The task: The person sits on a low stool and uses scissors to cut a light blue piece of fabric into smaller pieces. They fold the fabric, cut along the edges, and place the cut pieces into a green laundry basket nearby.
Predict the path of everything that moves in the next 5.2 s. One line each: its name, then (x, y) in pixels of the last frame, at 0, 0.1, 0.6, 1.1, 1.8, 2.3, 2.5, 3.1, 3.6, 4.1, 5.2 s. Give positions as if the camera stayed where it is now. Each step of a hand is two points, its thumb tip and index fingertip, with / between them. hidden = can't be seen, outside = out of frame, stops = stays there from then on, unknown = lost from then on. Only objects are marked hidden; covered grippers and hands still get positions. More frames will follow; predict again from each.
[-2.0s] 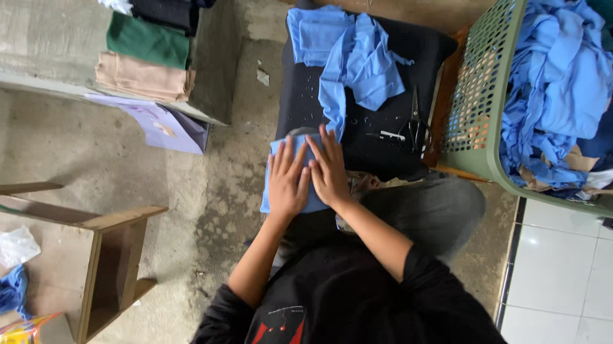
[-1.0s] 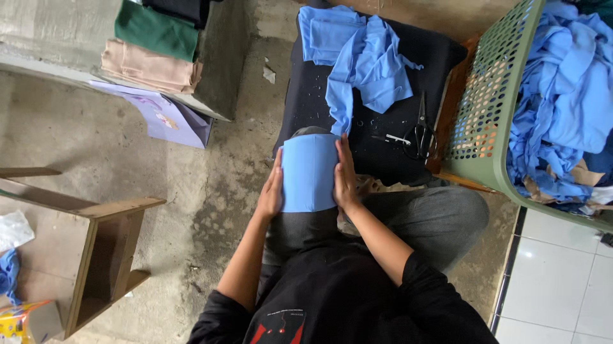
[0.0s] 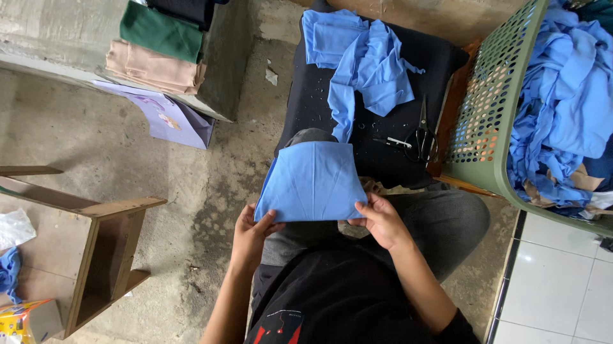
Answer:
folded light blue fabric piece: (312, 183) (312, 188) (311, 209) (311, 206) (311, 215) (309, 200) (296, 195) (311, 234) (314, 231) (325, 226) (302, 188)
left hand: (273, 211)/(267, 209) (270, 216)/(262, 210) (269, 257)/(273, 230) (267, 231)/(270, 224) (261, 192)/(261, 186) (276, 203)/(284, 195) (292, 212)/(298, 205) (289, 214)/(312, 230) (305, 257)/(329, 216) (311, 208)/(319, 209) (292, 161)/(293, 136)
right hand: (353, 202)/(358, 203) (352, 210)/(354, 203) (357, 243)/(347, 221) (360, 219)/(352, 213) (360, 179)/(355, 180) (340, 200)/(336, 191) (290, 241)/(284, 209) (313, 215)/(309, 205) (315, 220)/(319, 214) (333, 194)/(342, 181) (310, 201)/(312, 172)

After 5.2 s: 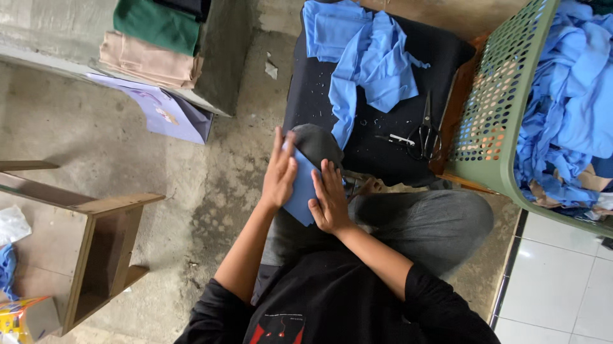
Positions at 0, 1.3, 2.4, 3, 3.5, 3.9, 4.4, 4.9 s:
folded light blue fabric piece: (302, 187) (292, 196) (353, 23) (342, 14) (343, 29) stops
long light blue fabric scrap: (375, 68) (358, 88) (359, 127) (359, 127) (359, 127) (366, 133) (401, 137) (496, 161)
left hand: (292, 159)/(293, 133) (275, 182)/(269, 181) (341, 4)/(327, 15) (342, 30)/(340, 5) (361, 67)/(356, 40) (360, 116)/(354, 90) (404, 169)/(407, 138) (353, 115)/(359, 107)
right hand: (310, 200)/(313, 170) (378, 96)/(367, 86) (377, 25)/(384, 29) (347, 29)/(353, 1) (366, 79)/(378, 64) (399, 132)/(401, 128) (488, 111)/(481, 107) outside

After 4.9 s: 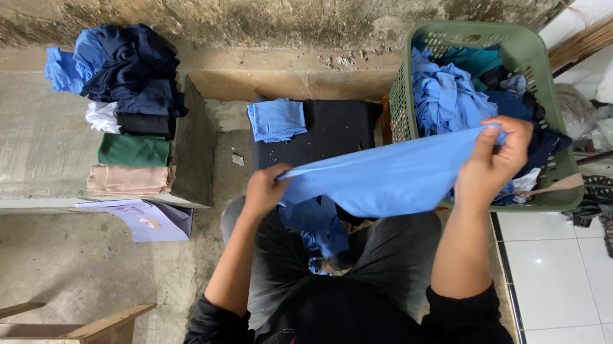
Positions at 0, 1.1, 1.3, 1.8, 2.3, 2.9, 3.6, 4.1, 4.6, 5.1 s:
long light blue fabric scrap: (383, 179) (195, 198) (205, 219) (250, 253) (258, 266) (252, 247) (257, 242) (253, 244) (250, 251) (244, 261)
left hand: (290, 177)/(293, 170) (34, 250)/(46, 246) (93, 297)/(56, 336) outside (223, 266)/(218, 265) (201, 206)/(199, 211) (269, 265)/(224, 252) (278, 286)/(257, 261) (268, 313)/(266, 297) (231, 329)/(234, 324)
right hand: (499, 124)/(487, 127) (304, 143)/(309, 144) (305, 162)/(308, 163) (299, 205)/(299, 210) (314, 221)/(312, 229) (317, 212)/(311, 215) (297, 214)/(291, 208) (354, 184)/(355, 171) (355, 194)/(355, 177) (363, 187)/(366, 173)

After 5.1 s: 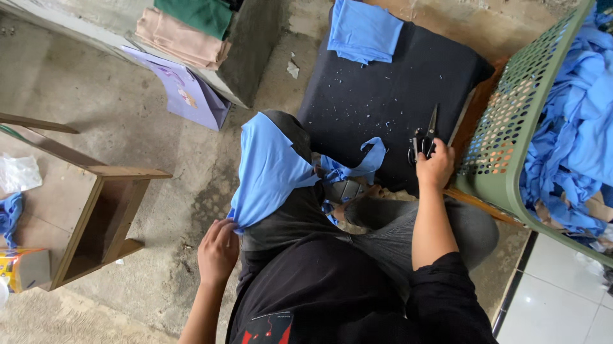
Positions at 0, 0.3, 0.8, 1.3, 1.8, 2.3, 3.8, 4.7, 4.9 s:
long light blue fabric scrap: (268, 172) (266, 170) (257, 171) (258, 169) (261, 167) (262, 165) (296, 156) (286, 152) (289, 151)
black-handled scissors: (431, 134) (428, 133) (424, 120) (421, 127) (429, 117) (448, 109) (366, 156) (329, 211) (332, 208)
left hand: (233, 229)/(237, 226) (276, 206)/(271, 195) (273, 200)/(270, 195) (279, 198)/(274, 194) (279, 196)/(275, 194) (277, 196)/(277, 196) (315, 195)/(312, 187) (303, 179)/(304, 180) (305, 180)/(307, 181)
right hand: (422, 153)/(434, 139) (421, 151)/(437, 136) (420, 143)/(448, 121) (430, 139)/(433, 119) (423, 139)/(443, 118) (440, 131)/(461, 115) (349, 178)/(364, 155) (353, 239)/(321, 215) (355, 239)/(322, 217)

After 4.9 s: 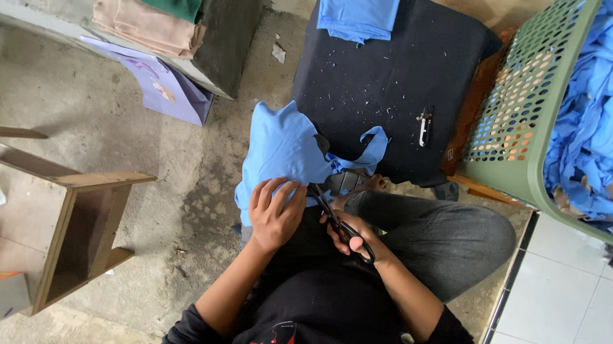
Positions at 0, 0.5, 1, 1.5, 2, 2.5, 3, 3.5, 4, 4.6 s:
black-handled scissors: (337, 222) (337, 215) (330, 208) (328, 206) (329, 206) (329, 206) (330, 206) (328, 204) (324, 203) (323, 201)
right hand: (363, 248)/(323, 222) (361, 233)/(318, 215) (346, 230)/(312, 208) (343, 228)/(315, 206) (338, 224)/(316, 210) (334, 220)/(318, 217) (339, 215)/(321, 224) (332, 210)/(320, 219) (327, 211)/(313, 213) (328, 208)/(317, 218)

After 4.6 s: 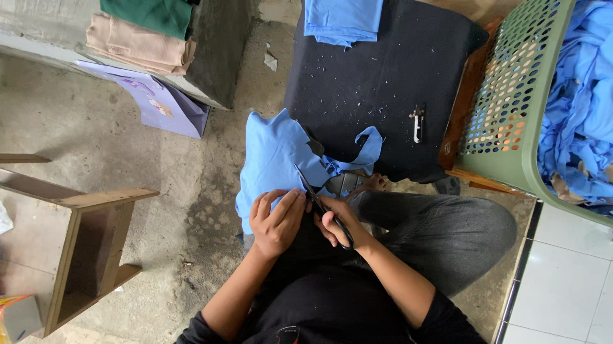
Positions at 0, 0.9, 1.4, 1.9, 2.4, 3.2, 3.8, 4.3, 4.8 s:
black-handled scissors: (319, 205) (316, 206) (316, 205) (315, 204) (313, 202) (313, 200) (312, 199) (310, 197) (308, 196)
right hand: (323, 213)/(314, 223) (316, 209)/(309, 221) (317, 211)/(314, 220) (317, 208)/(310, 220) (312, 203)/(307, 217) (311, 204)/(304, 214) (315, 205)/(307, 216) (311, 196)/(305, 211) (307, 198)/(303, 211)

